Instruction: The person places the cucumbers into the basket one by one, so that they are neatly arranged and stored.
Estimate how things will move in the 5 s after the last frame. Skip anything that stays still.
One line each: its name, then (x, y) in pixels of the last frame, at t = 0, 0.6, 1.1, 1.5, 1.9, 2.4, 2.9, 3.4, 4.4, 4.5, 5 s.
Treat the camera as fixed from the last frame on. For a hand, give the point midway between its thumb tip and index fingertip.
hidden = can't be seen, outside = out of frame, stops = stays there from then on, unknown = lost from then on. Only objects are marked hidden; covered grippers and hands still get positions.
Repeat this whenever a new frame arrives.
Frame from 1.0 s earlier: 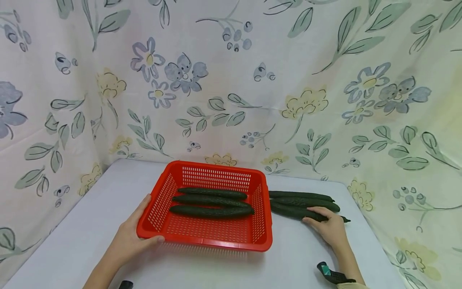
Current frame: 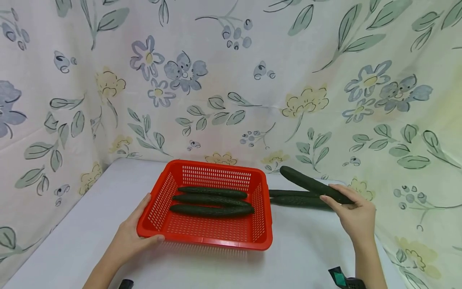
dark green cucumber: (319, 188) (294, 188) (256, 175) (232, 168) (216, 165) (212, 172) (210, 189) (209, 201) stops
right hand: (327, 193) (297, 191) (258, 177) (233, 169) (217, 165) (212, 173) (208, 189) (207, 201) (209, 185) (211, 184) (227, 199)

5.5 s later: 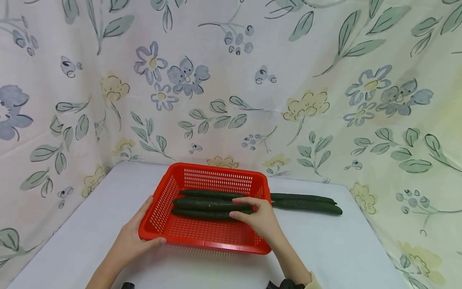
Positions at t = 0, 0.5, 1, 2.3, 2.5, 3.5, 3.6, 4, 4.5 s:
dark green cucumber: (307, 206) (307, 206) (307, 206) (306, 210) (306, 210) (307, 207) (309, 204) (320, 193) (323, 186)
right hand: (231, 208) (261, 194) (309, 195) (311, 211) (309, 212) (312, 209) (314, 207) (327, 195) (331, 189)

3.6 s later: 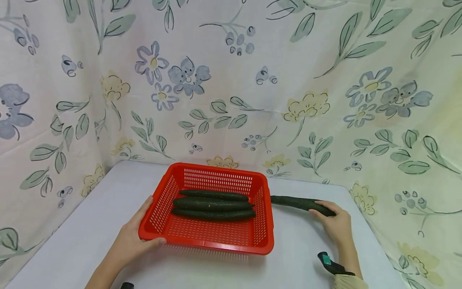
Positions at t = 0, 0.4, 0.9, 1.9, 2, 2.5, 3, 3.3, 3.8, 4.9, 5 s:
dark green cucumber: (309, 205) (320, 193) (323, 187) (246, 190) (240, 191) (213, 191) (214, 185) (215, 193) stops
right hand: (313, 207) (326, 196) (331, 190) (255, 191) (247, 192) (219, 188) (214, 183) (214, 192) (213, 187) (232, 203) (233, 207)

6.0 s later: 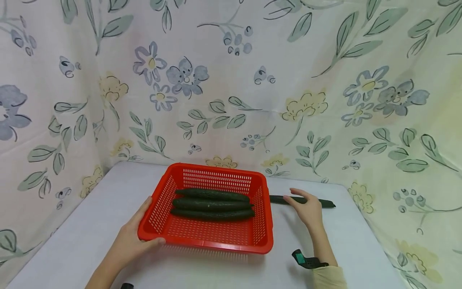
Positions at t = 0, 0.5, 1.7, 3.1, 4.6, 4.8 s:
slender dark green cucumber: (300, 201) (300, 202) (301, 208) (306, 186) (213, 186) (213, 185)
right hand: (288, 194) (298, 202) (298, 207) (305, 187) (209, 185) (210, 184)

